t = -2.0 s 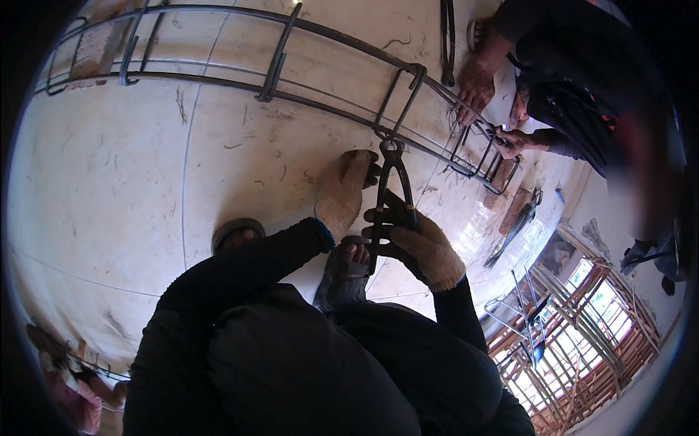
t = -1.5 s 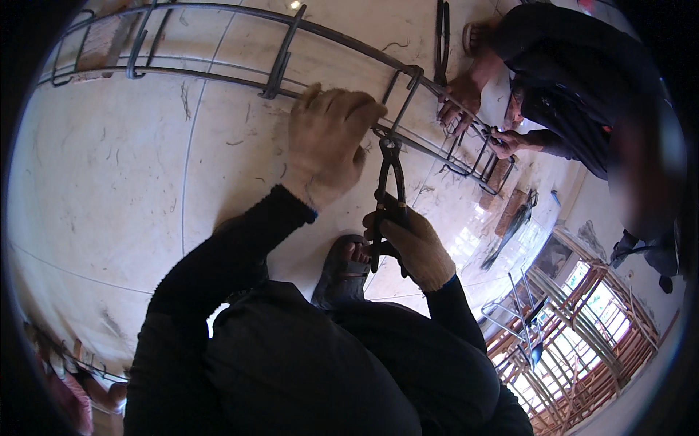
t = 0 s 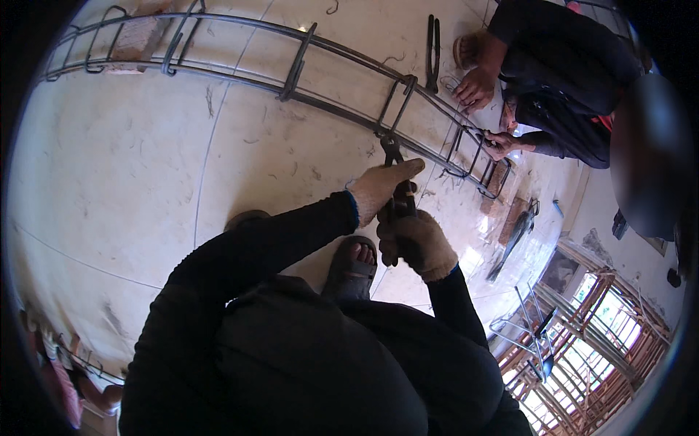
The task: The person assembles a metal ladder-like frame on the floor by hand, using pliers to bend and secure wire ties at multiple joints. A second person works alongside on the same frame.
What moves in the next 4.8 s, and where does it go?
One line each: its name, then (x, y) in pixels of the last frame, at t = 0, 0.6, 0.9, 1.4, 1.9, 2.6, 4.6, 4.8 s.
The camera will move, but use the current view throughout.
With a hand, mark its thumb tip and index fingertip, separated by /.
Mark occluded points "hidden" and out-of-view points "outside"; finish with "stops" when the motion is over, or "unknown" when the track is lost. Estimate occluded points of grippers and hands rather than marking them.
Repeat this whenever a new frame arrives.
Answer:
long black pincer pliers: (400, 191) (390, 187) (391, 185) (396, 186) (398, 185) (387, 188) (441, 221) (441, 221)
looped bundle of tie wire: (518, 234) (518, 234) (518, 234) (518, 234) (518, 234) (518, 234) (523, 259) (519, 262)
left hand: (417, 161)/(413, 178) (405, 165)/(408, 178) (395, 160)/(417, 175) (395, 157)/(412, 172) (414, 162)/(412, 184) (409, 168)/(404, 186) (213, 159)/(211, 128) (375, 228)/(373, 210)
right hand: (388, 226)/(385, 224) (364, 232)/(389, 209) (362, 231)/(400, 211) (369, 237)/(406, 206) (390, 230)/(397, 218) (374, 233)/(371, 237) (501, 218)/(505, 223) (468, 250)/(475, 250)

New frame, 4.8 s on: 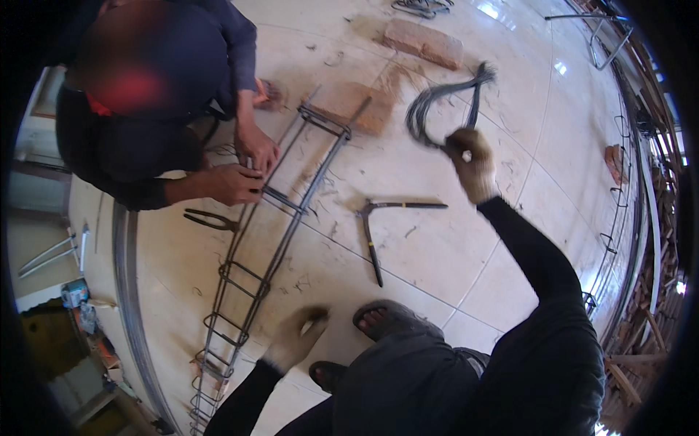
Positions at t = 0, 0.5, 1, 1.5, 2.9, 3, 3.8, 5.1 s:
looped bundle of tie wire: (446, 104) (413, 205) (398, 211) (408, 213) (465, 164) (495, 158) (510, 179) (510, 179)
thin strand of tie wire: hidden hidden hidden hidden (387, 219) (353, 303) (297, 324) hidden
left hand: (324, 323)/(322, 306) (394, 245)/(418, 233) (422, 264)/(419, 247) (433, 266)/(429, 251) (456, 203)/(462, 220) (476, 178)/(474, 185) (290, 330)/(314, 329) (260, 395)/(271, 391)
right hand: (447, 148)/(448, 138) (432, 261)/(427, 243) (430, 271)/(430, 261) (435, 274)/(435, 266) (341, 317)/(344, 306) (284, 368)/(286, 361) (335, 379)/(333, 382) (194, 381)/(203, 376)

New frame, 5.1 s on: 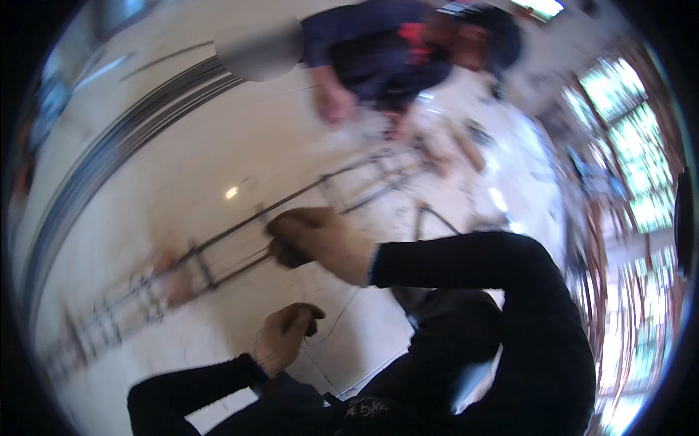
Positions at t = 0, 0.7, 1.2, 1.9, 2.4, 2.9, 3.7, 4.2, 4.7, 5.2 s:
thin strand of tie wire: hidden (314, 264) (331, 245) (324, 247) (323, 243) (326, 246) (333, 245) (315, 246) (325, 287) (323, 304)
left hand: (301, 307)/(309, 310) (298, 261)/(310, 266) (316, 251)/(325, 255) (314, 255)/(324, 265) (311, 262)/(318, 268) (314, 266)/(320, 272) (329, 246)/(339, 257) (315, 251)/(313, 263) (318, 289)/(315, 291) (320, 290)/(313, 296)
right hand: (277, 219)/(267, 233) (305, 217)/(300, 213) (335, 219)/(329, 219) (333, 229)/(321, 227) (342, 213)/(329, 213) (347, 213)/(334, 219) (341, 217)/(330, 218) (340, 253)/(329, 248) (338, 288)/(334, 287) (340, 309)/(333, 308)

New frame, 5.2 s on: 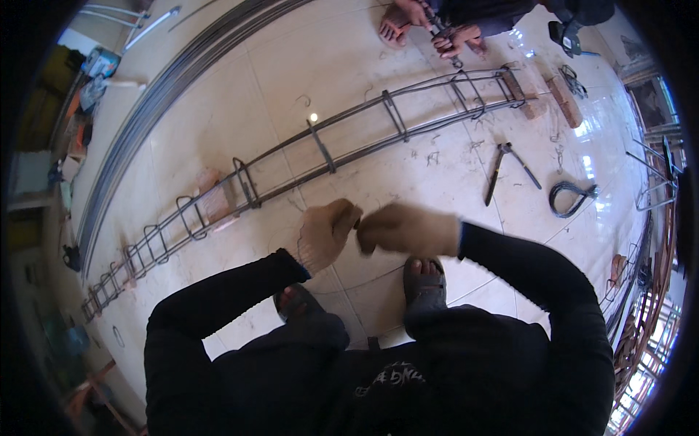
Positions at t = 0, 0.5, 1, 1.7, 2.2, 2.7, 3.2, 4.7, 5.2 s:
thin strand of tie wire: (357, 227) (358, 187) (367, 207) (373, 209) (365, 189) (379, 166) (401, 167) (405, 182) (392, 216)
left hand: (357, 211)/(351, 216) (350, 194)/(344, 210) (354, 216)/(353, 210) (356, 217)/(355, 213) (356, 200)/(364, 218) (364, 175)/(361, 206) (386, 184)/(381, 206) (381, 173)/(350, 219) (372, 211)/(339, 250)
right hand: (373, 236)/(366, 234) (402, 180)/(399, 142) (396, 221)/(392, 222) (399, 197)/(394, 205) (385, 183)/(380, 165) (408, 142)/(396, 115) (417, 141)/(414, 129) (479, 138)/(441, 106) (489, 201)/(465, 195)

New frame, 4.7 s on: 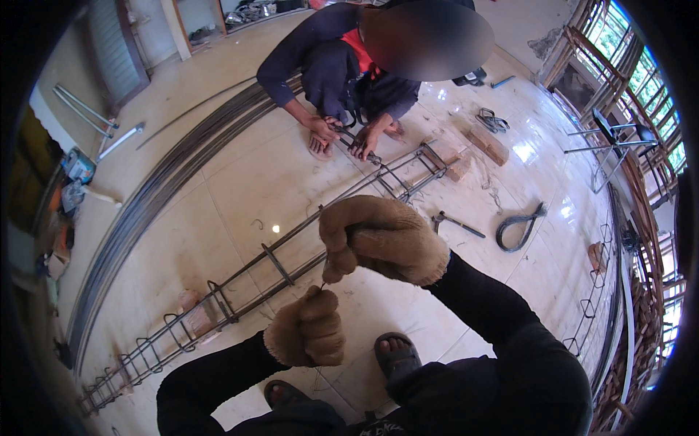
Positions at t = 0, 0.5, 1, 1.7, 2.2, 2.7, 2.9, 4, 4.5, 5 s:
thin strand of tie wire: (323, 286) (321, 310) (335, 264) (321, 252) (316, 242) (314, 269) (316, 278) (333, 295) (348, 273) (320, 290)
left hand: (314, 282)/(300, 318) (314, 309)/(299, 341) (324, 275)/(324, 305) (311, 262)/(328, 274) (299, 249)/(312, 264) (299, 271)/(302, 277) (306, 285)/(309, 290) (328, 290)/(330, 310) (317, 320)/(319, 339) (235, 370)/(237, 379)
right hand: (354, 247)/(327, 233) (369, 286)/(356, 286) (344, 209)/(329, 205) (351, 210)/(329, 214) (335, 242)/(332, 216) (328, 262)/(328, 271) (330, 271)/(327, 266) (337, 287)/(336, 285) (394, 183)/(392, 186) (398, 173)/(398, 176)

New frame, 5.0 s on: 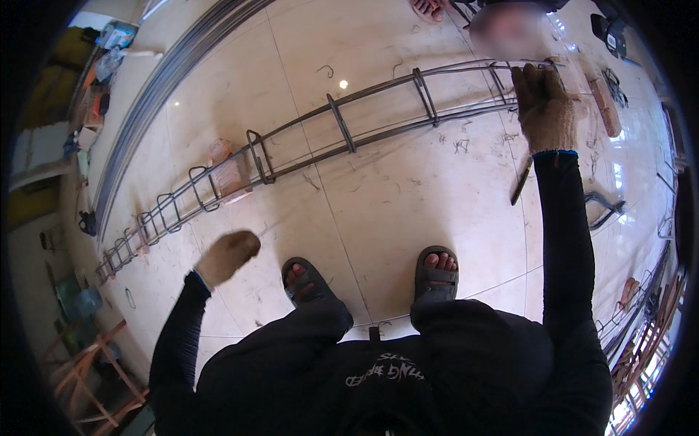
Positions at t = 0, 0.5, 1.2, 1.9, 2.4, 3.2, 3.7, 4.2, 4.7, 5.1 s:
thin strand of tie wire: (382, 169) (402, 212) (371, 167) (371, 167) (353, 161) (354, 158) (356, 152) (356, 152) (354, 156) (353, 161)
left hand: (253, 244)/(253, 255) (293, 257)/(286, 243) (367, 157)/(362, 155) (338, 137)/(333, 119) (351, 128)/(345, 122) (344, 151)/(344, 144) (345, 149)/(348, 142) (348, 151)/(344, 144) (348, 151)/(348, 145) (350, 158)/(354, 144)
right hand: (527, 75)/(523, 77) (379, 153)/(386, 155) (373, 169)/(378, 172) (379, 160)/(380, 164) (355, 149)/(357, 151) (361, 152)/(357, 152) (366, 157)/(361, 154) (369, 157)/(359, 145) (364, 162)/(356, 166) (352, 172)/(343, 171)

